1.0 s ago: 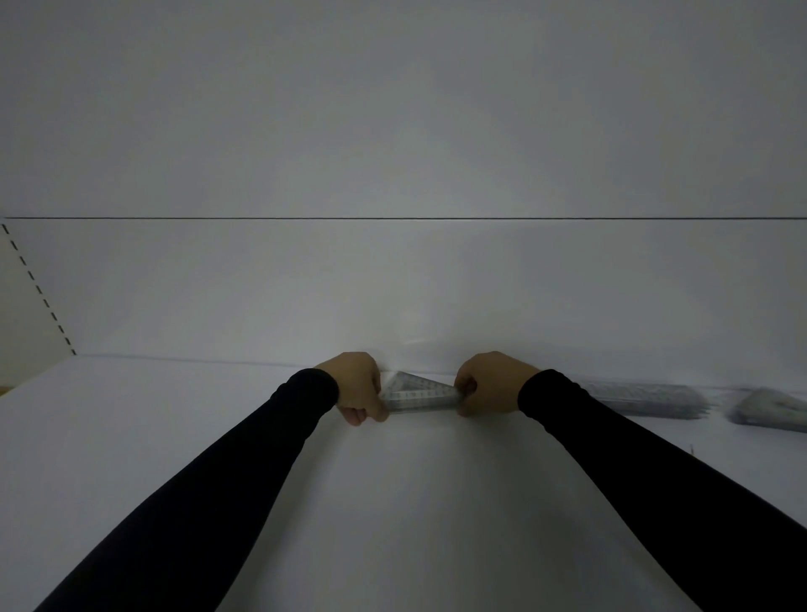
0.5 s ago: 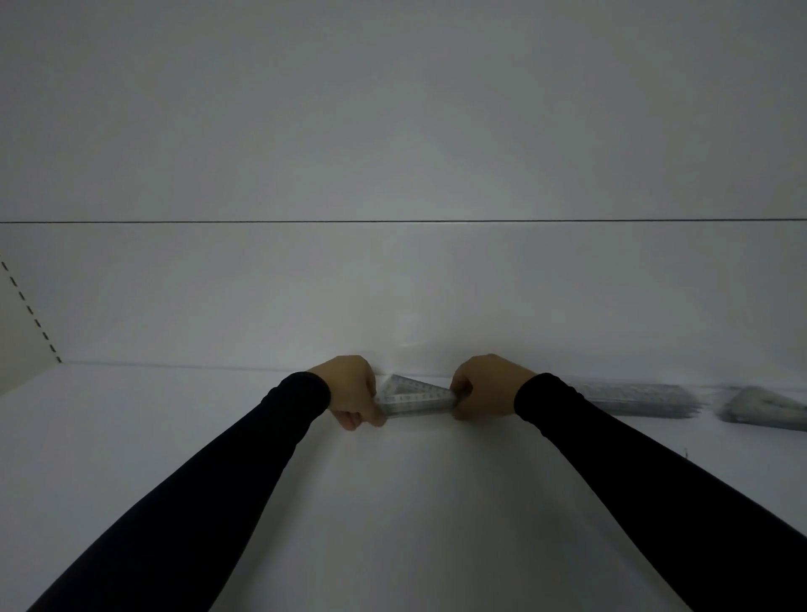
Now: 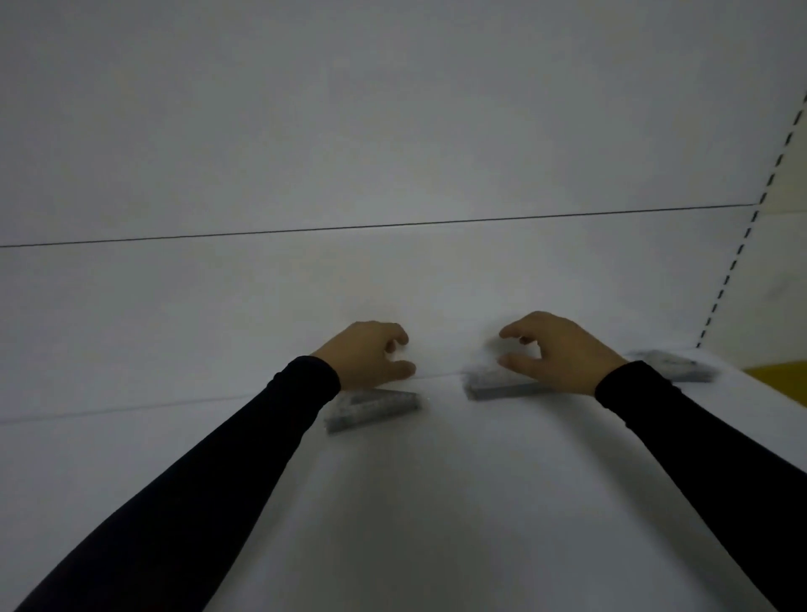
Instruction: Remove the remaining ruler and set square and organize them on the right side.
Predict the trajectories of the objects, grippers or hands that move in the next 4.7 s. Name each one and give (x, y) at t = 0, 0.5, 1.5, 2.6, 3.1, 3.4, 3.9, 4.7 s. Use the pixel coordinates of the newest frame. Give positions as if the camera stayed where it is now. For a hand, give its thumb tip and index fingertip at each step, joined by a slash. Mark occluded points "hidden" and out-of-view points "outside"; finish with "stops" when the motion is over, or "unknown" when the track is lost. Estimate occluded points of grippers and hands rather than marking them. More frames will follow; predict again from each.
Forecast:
stack of clear straight rulers: (527, 382) (602, 371) (582, 370) (578, 372) (582, 374) (584, 375) (572, 376) (560, 377)
left hand: (416, 365)/(407, 341) (510, 387)/(500, 348) (501, 399)/(496, 375) (494, 400)/(497, 373) (504, 401)/(500, 376) (506, 389)/(500, 380) (491, 398)/(496, 378) (491, 400)/(493, 375)
right hand: (498, 358)/(498, 332) (598, 382)/(580, 339) (577, 390)/(561, 362) (593, 388)/(575, 367) (595, 390)/(589, 372) (602, 386)/(600, 369) (598, 386)/(581, 359) (596, 386)/(578, 359)

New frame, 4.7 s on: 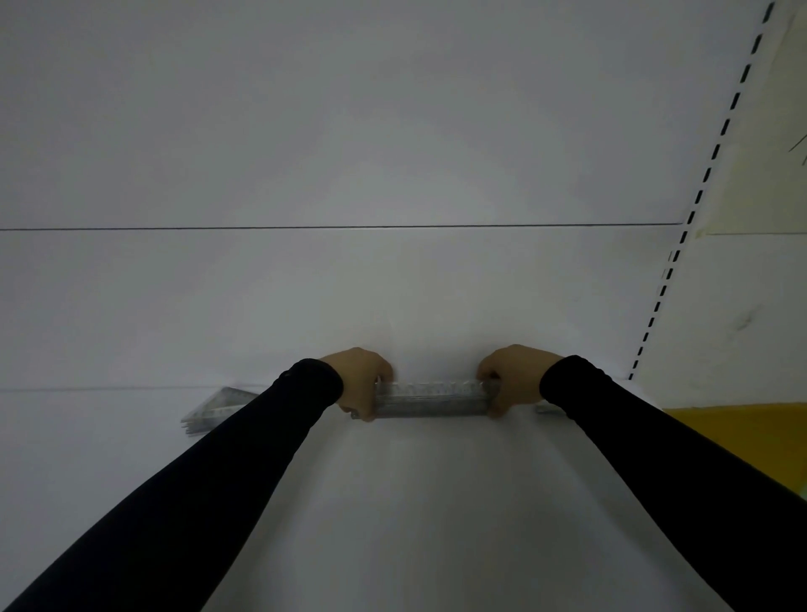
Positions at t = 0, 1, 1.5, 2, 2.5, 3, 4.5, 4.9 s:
stack of clear set squares: (550, 409) (550, 409) (550, 409) (550, 409) (550, 409) (585, 400) stops
left hand: (368, 415)/(384, 389) (374, 417)/(388, 389) (373, 417)/(390, 385) (429, 364)/(425, 340) (568, 404)/(561, 357) (562, 417)/(551, 396) (581, 420)/(572, 407) (574, 421)/(565, 417)
right hand: (485, 411)/(479, 380) (482, 415)/(485, 389) (482, 415)/(482, 384) (517, 362)/(525, 337) (626, 411)/(626, 372) (603, 420)/(622, 408) (603, 420)/(621, 407) (601, 418)/(617, 403)

